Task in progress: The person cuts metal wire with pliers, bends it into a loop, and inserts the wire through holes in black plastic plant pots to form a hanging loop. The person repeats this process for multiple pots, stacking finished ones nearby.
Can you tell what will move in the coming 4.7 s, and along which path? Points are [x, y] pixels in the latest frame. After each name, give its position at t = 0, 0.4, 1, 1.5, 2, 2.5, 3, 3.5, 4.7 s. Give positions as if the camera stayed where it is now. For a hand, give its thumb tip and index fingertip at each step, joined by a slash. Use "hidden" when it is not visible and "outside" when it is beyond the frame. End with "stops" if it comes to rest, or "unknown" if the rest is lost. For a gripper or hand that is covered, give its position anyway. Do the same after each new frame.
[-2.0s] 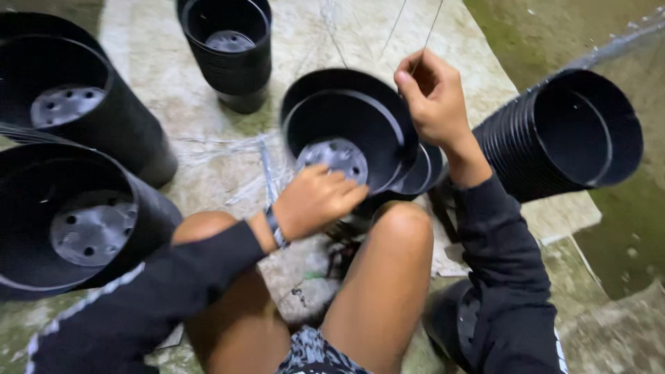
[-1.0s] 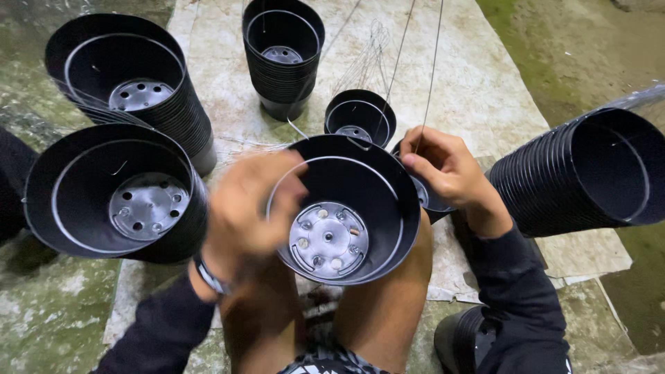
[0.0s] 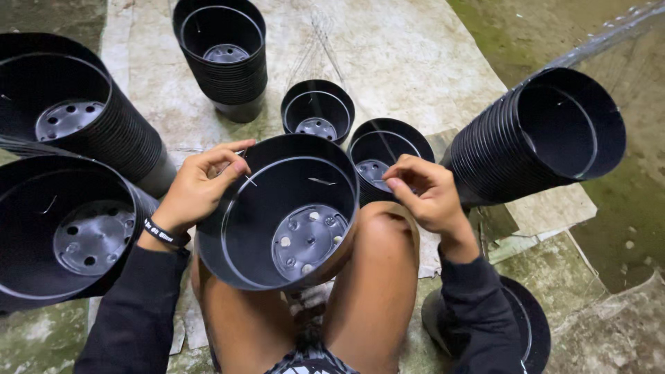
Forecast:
three-strand metal wire hanger: [306, 78] [290, 75] [289, 79] [288, 78] [283, 77] [306, 90] [316, 90] [307, 84] [317, 79]
left hand: [240, 164]/[244, 171] [243, 159]/[244, 172] [242, 161]/[244, 173] [241, 161]/[243, 173] [242, 161]/[246, 172] [231, 170]/[237, 174] [238, 179]/[244, 184] [239, 175]/[245, 178] [229, 177]/[236, 176]
right hand: [390, 183]/[387, 179] [370, 191]/[367, 187] [365, 195]/[364, 192] [365, 193]/[364, 190] [363, 191]/[361, 187] [362, 176]/[359, 178] [360, 172]/[358, 175] [357, 170]/[354, 173] [354, 167]/[343, 164]

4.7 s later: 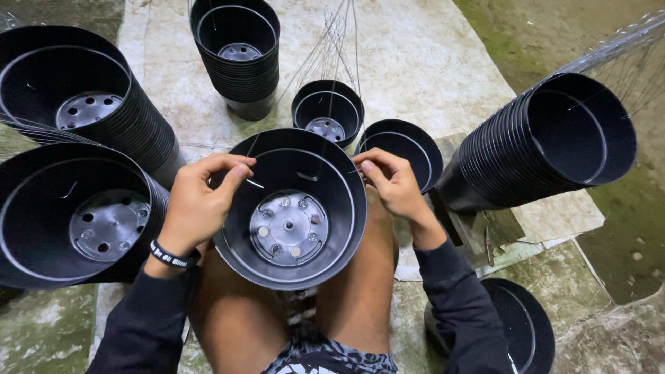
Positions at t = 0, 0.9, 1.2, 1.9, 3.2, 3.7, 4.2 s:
black plastic plant pot: [290, 210] [294, 206] [298, 209] [297, 211] [301, 198] [312, 197] [311, 197]
three-strand metal wire hanger: [330, 78] [360, 84] [360, 87] [362, 89] [254, 80] [259, 79] [254, 83]
left hand: [243, 169]/[250, 169] [256, 174]/[258, 176] [259, 175]/[261, 177] [257, 173]/[258, 176] [238, 164]/[237, 160] [261, 174]/[259, 167] [258, 175]/[257, 168]
right hand: [362, 165]/[352, 162] [347, 169]/[347, 155] [341, 179]/[354, 166] [336, 169]/[355, 175] [341, 218]/[344, 200] [357, 212]/[361, 196] [356, 212]/[361, 197]

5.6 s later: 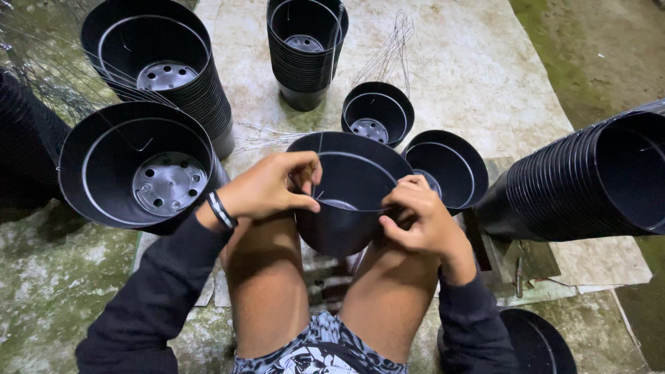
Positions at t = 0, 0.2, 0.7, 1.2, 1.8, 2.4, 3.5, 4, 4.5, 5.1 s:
three-strand metal wire hanger: [327, 93] [342, 104] [342, 110] [327, 112] [324, 112] [323, 110] [342, 107] [350, 108] [342, 104] [341, 108]
left hand: [318, 209]/[313, 184] [336, 222]/[331, 199] [334, 224]/[334, 210] [329, 224]/[323, 209] [332, 225]/[328, 219] [335, 220]/[335, 211] [336, 223]/[334, 212] [338, 218]/[332, 214] [327, 223]/[337, 220] [342, 215]/[339, 213]
right hand: [382, 220]/[386, 206] [349, 237]/[353, 215] [342, 235]/[344, 227] [341, 238]/[340, 227] [342, 238]/[342, 229] [339, 214]/[340, 209] [347, 202]/[347, 201] [346, 196]/[344, 200] [342, 192]/[340, 196] [339, 231]/[352, 214]

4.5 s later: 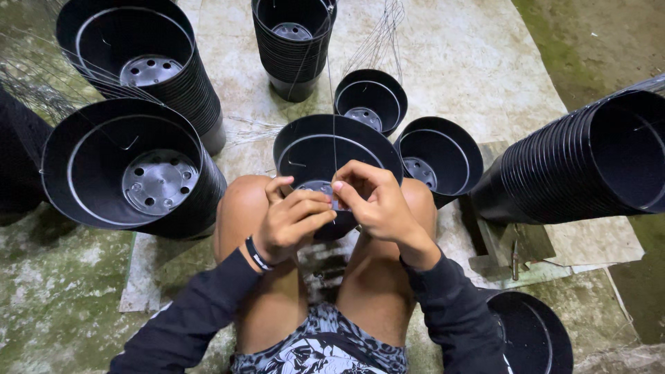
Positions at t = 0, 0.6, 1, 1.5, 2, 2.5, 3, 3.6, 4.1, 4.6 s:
black plastic plant pot: [337, 175] [338, 173] [339, 172] [339, 173] [337, 174] [337, 173] [338, 173] [338, 173] [335, 185] [364, 247]
three-strand metal wire hanger: [330, 93] [330, 97] [323, 96] [326, 95] [321, 95] [320, 94] [322, 95] [324, 94] [371, 82] [377, 92]
left hand: [321, 215]/[331, 213] [335, 207]/[333, 205] [339, 208]/[335, 207] [338, 207]/[334, 206] [336, 201]/[332, 203] [334, 203]/[329, 205] [334, 200]/[332, 202] [336, 201]/[332, 203] [275, 153]/[265, 129] [294, 218]/[296, 199]
right hand: [334, 184]/[333, 188] [333, 224]/[345, 206] [352, 217]/[355, 211] [343, 209]/[348, 212] [350, 207]/[347, 202] [337, 219]/[341, 207] [336, 215]/[340, 209] [334, 213]/[336, 209] [379, 174]/[383, 175] [446, 178]/[436, 187]

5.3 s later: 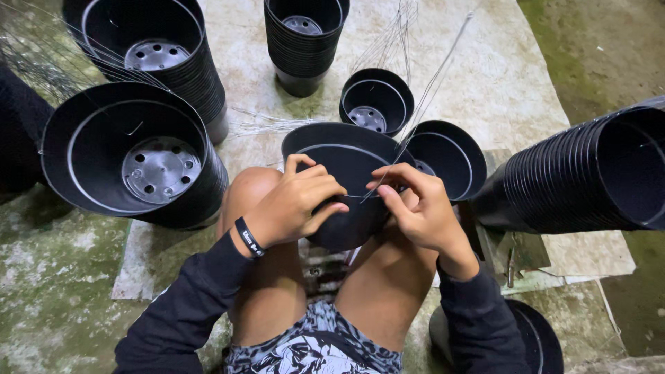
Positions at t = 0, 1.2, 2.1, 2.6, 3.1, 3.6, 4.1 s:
three-strand metal wire hanger: [418, 104] [386, 101] [388, 99] [386, 99] [394, 98] [392, 101] [385, 101]
left hand: [343, 210]/[340, 199] [358, 206]/[354, 206] [363, 200]/[357, 192] [362, 201]/[354, 200] [362, 203]/[357, 202] [357, 205]/[352, 203] [362, 197]/[353, 197]
right hand: [383, 187]/[375, 174] [362, 189]/[365, 191] [370, 189]/[373, 188] [358, 226]/[368, 205] [370, 210]/[367, 205] [354, 209]/[355, 208] [369, 221]/[373, 204]

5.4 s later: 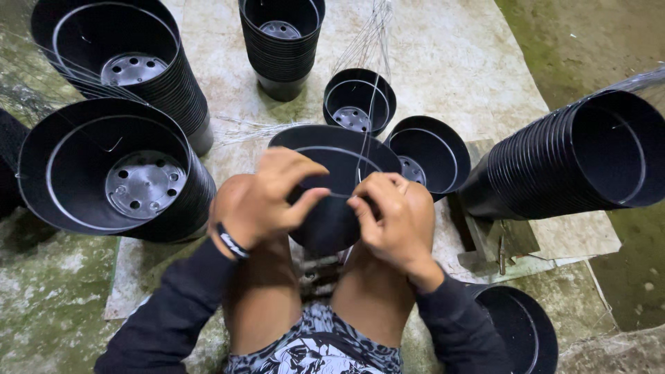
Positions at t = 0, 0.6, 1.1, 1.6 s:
black plastic plant pot: [334, 188] [343, 193] [356, 221] [341, 236]
three-strand metal wire hanger: [371, 99] [371, 84] [364, 122] [357, 141]
left hand: [320, 194]/[316, 174] [303, 232]/[285, 200] [333, 211]/[329, 201] [382, 84]/[386, 92]
right hand: [352, 203]/[358, 201] [429, 176]/[444, 136] [376, 275]/[371, 257] [356, 301]/[360, 275]

